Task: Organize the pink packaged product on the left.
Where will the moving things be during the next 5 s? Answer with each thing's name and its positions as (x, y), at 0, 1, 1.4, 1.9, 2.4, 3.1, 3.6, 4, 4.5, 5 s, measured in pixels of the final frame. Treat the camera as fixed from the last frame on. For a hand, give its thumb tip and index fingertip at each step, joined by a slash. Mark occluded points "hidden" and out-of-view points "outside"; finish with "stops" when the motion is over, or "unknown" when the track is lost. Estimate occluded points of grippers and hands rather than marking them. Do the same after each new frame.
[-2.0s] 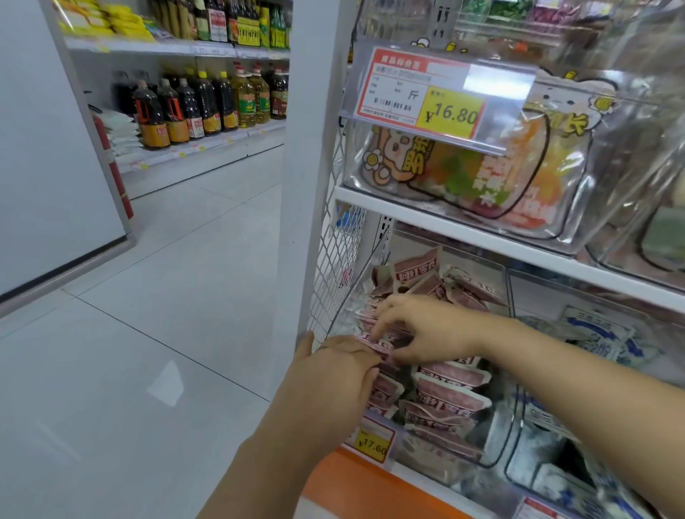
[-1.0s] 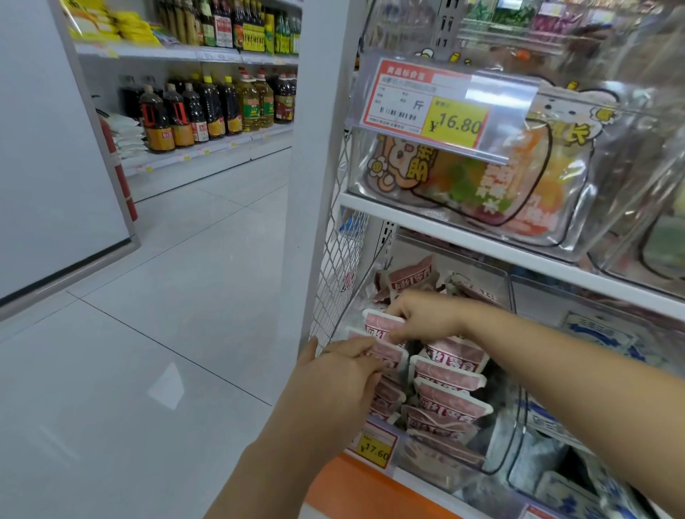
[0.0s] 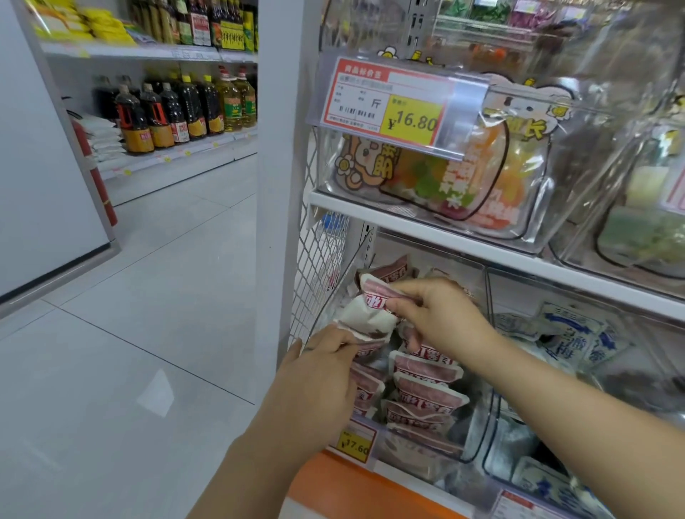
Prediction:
pink and white snack packet: (369, 310) (384, 331) (364, 339) (367, 362) stops
pink and white snack packet: hidden (359, 323) (370, 314) (361, 315) (362, 322) (381, 315) (365, 320) (357, 324) (359, 340) (355, 333)
left hand: (353, 366)/(371, 336) (349, 363)/(366, 343) (349, 360)/(365, 328) (352, 358)/(356, 305) (357, 363)/(368, 319) (356, 365)/(368, 321) (353, 363)/(372, 334) (341, 360)/(367, 346) (335, 358)/(363, 350) (338, 359)/(368, 341)
right hand: (385, 298)/(380, 311) (377, 333)/(378, 318) (380, 296)/(396, 297) (357, 327)/(381, 342) (364, 312)/(373, 309) (397, 314)/(377, 298) (368, 304)/(373, 304) (362, 339)/(349, 332) (371, 364)/(334, 328) (377, 324)/(361, 331)

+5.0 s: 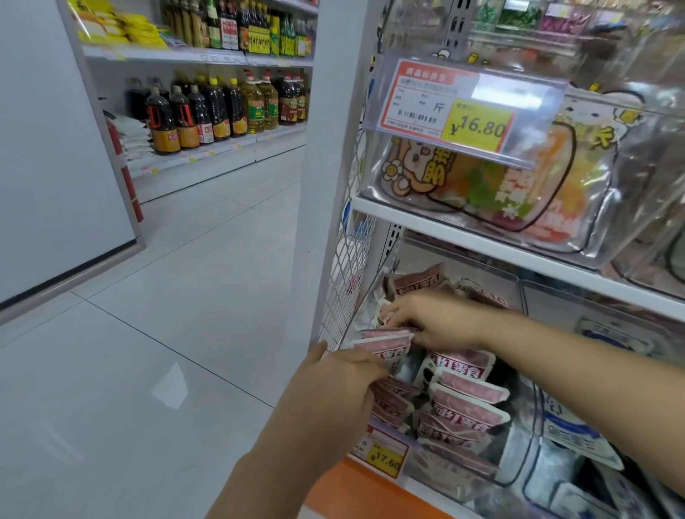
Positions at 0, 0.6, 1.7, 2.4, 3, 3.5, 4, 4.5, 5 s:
pink and white snack packet: hidden hidden (484, 306) (484, 306) (506, 312) (575, 387) (591, 375) (601, 375) (616, 381)
pink and white snack packet: (385, 342) (389, 332) (425, 363) (425, 363) hidden hidden hidden hidden hidden
left hand: (370, 369)/(400, 352) (391, 377)/(391, 339) (395, 414)/(402, 369) (495, 338)/(495, 306) (487, 301)/(495, 296) (528, 328)/(542, 332) (477, 312)/(470, 307) (482, 313)/(483, 297) (495, 282)/(494, 284)
right hand: (406, 333)/(389, 339) (395, 327)/(397, 326) (500, 386)/(470, 370) (531, 417)/(502, 385) (562, 369)/(542, 356) (580, 396)/(605, 363) (613, 357)/(602, 366) (615, 354)/(622, 371) (627, 354)/(644, 360)

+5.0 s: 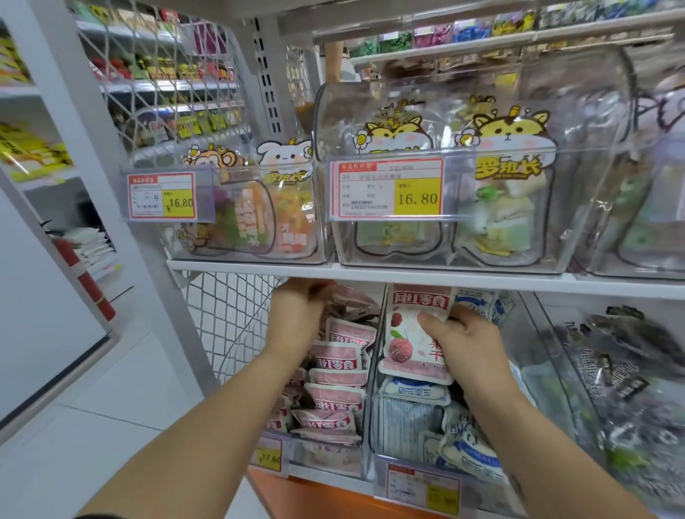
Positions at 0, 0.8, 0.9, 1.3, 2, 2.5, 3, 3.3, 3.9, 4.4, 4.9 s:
pink and white snack packet: (418, 334) (388, 381) (380, 394) (443, 351) (431, 338) (427, 338) (421, 335) (420, 336) (400, 358) (406, 351) (421, 339)
pink and white snack packet: (342, 297) (326, 389) (334, 388) (410, 346) (395, 331) (392, 332) (387, 328) (385, 329) (359, 348) (366, 342) (404, 326)
pink and white snack packet: hidden hidden hidden (350, 340) (349, 350) (338, 337) (344, 337) (343, 333) (328, 352) (363, 367) (398, 371)
left hand: (330, 284)/(335, 286) (302, 339)/(306, 329) (322, 336)/(327, 328) (325, 332)/(329, 327) (342, 370)/(351, 314) (339, 376)/(352, 359) (340, 344)/(328, 311) (334, 328)/(324, 314) (321, 301)/(325, 318) (324, 300)/(343, 310) (315, 342)/(320, 314)
right hand: (418, 311)/(424, 312) (389, 371)/(376, 353) (384, 389)/(369, 365) (452, 320)/(445, 328) (426, 319)/(426, 316) (424, 321)/(422, 317) (415, 316)/(419, 308) (411, 318)/(415, 311) (387, 363)/(373, 349) (395, 346)/(381, 340) (413, 319)/(402, 320)

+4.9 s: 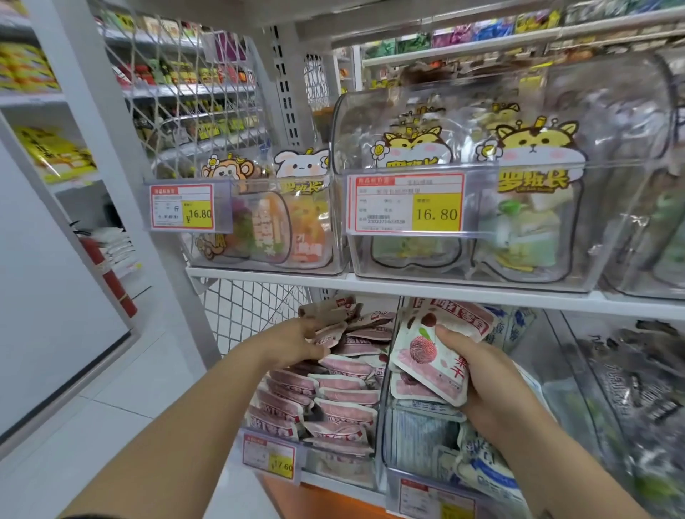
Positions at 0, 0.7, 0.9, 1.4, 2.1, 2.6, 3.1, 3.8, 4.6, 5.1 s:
pink and white snack packet: (437, 351) (436, 350) (436, 349) (434, 347) (333, 351) (236, 338) (189, 342) (195, 338) (192, 333) (190, 335)
pink and white snack packet: (420, 337) (416, 337) (414, 337) (408, 339) (302, 338) (205, 329) (160, 334) (165, 333) (167, 325) (165, 328)
pink and white snack packet: (412, 383) (414, 384) (413, 386) (408, 381) (311, 396) (195, 322) (137, 317) (143, 315) (149, 306) (147, 308)
pink and white snack packet: (330, 332) (350, 340) (360, 361) (368, 365) hidden hidden (349, 367) stops
left hand: (328, 349)/(334, 320) (353, 311)/(352, 312) (357, 350)/(348, 366) (366, 361)/(370, 362) (293, 335)/(321, 327) (240, 340)/(216, 311) (198, 353)/(147, 319) (206, 352)/(155, 315) (208, 346)/(154, 306) (208, 347)/(150, 308)
right hand: (429, 330)/(418, 330) (428, 332)/(416, 330) (428, 333)/(416, 331) (424, 323)/(419, 324) (325, 344)/(325, 341) (269, 301)/(251, 315) (313, 325)/(299, 299) (380, 336)/(360, 335) (330, 348)/(328, 331) (328, 355)/(318, 329)

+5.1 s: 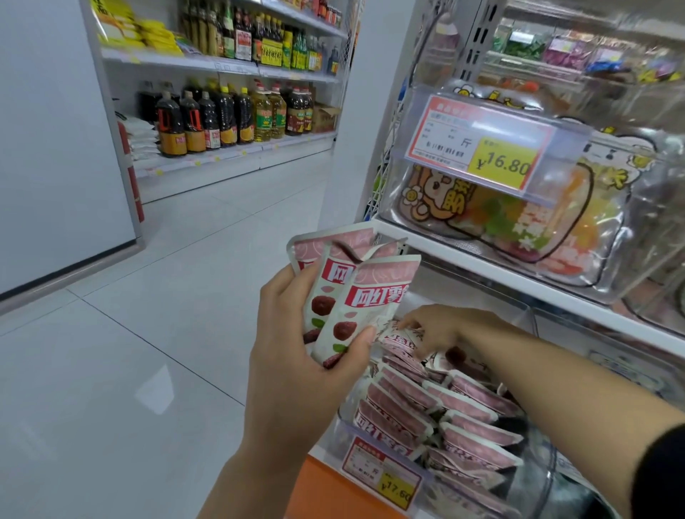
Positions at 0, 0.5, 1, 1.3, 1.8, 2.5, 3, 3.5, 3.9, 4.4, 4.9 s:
pink and white snack packet: (362, 308) (362, 305) (373, 305) (405, 333) (410, 345) (487, 433) (480, 396) (444, 303) (418, 316) (408, 317) (407, 319)
pink and white snack packet: (330, 287) (330, 288) (339, 287) (371, 310) (380, 324) (469, 402) (473, 370) (442, 289) (414, 306) stops
pink and white snack packet: (310, 253) (310, 253) (316, 252) (352, 271) (367, 279) (466, 378) (471, 353) (439, 279) (412, 298) (406, 298) (412, 298)
pink and white snack packet: (401, 340) (395, 334) (470, 317) (526, 344) (501, 365) hidden hidden (490, 361) stops
left hand: (369, 328)/(326, 256) (371, 328)/(326, 257) (380, 325)/(329, 257) (412, 353)/(362, 276) (417, 359)/(373, 285) (506, 494)/(464, 325) (487, 429)/(452, 347) (383, 344)/(388, 311) (382, 337)/(391, 313) (383, 339)/(392, 316) (379, 334)/(394, 314)
right hand: (412, 358)/(396, 323) (405, 338)/(414, 342) (497, 305)/(501, 318) (546, 339)/(558, 363) (497, 357)/(496, 350) (502, 477)/(471, 368) (472, 428)/(478, 366) (432, 303)/(462, 309) (422, 327)/(424, 298) (402, 335)/(409, 305) (409, 333)/(413, 296)

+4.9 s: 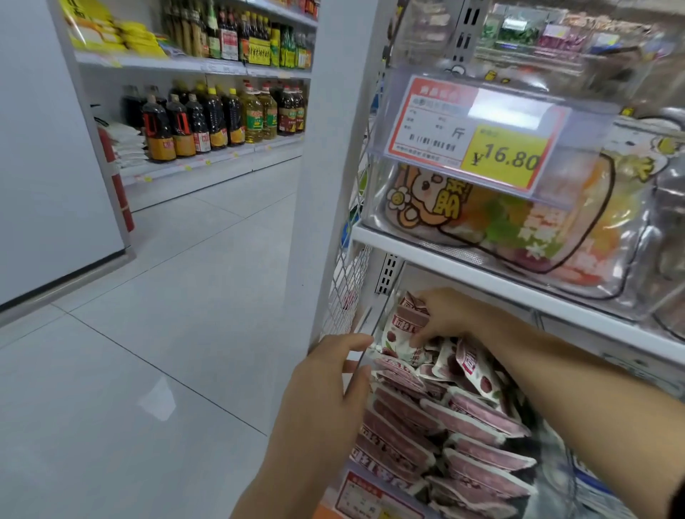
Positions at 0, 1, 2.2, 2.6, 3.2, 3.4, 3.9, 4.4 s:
pink and white snack packet: (405, 326) (417, 315) (417, 315) (417, 315) (417, 315) (417, 315) (417, 315) hidden
pink and white snack packet: (407, 314) (419, 304) stops
pink and white snack packet: (409, 304) (422, 297) stops
pink and white snack packet: (478, 371) (478, 371) hidden hidden (518, 388) (561, 409) outside (463, 460)
left hand: (371, 353)/(387, 331) (370, 359)/(391, 333) (370, 362)/(398, 340) (370, 358)/(396, 334) (405, 375)/(434, 360) (420, 371)/(447, 357) (572, 462)/(581, 402) (438, 394)/(436, 376)
right hand: (407, 343)/(411, 301) (390, 379)/(369, 344) (397, 371)/(422, 369) (395, 324)/(414, 329) (482, 398)/(456, 345) (531, 404)/(485, 360) (640, 447)/(604, 422) (509, 366)/(497, 338)

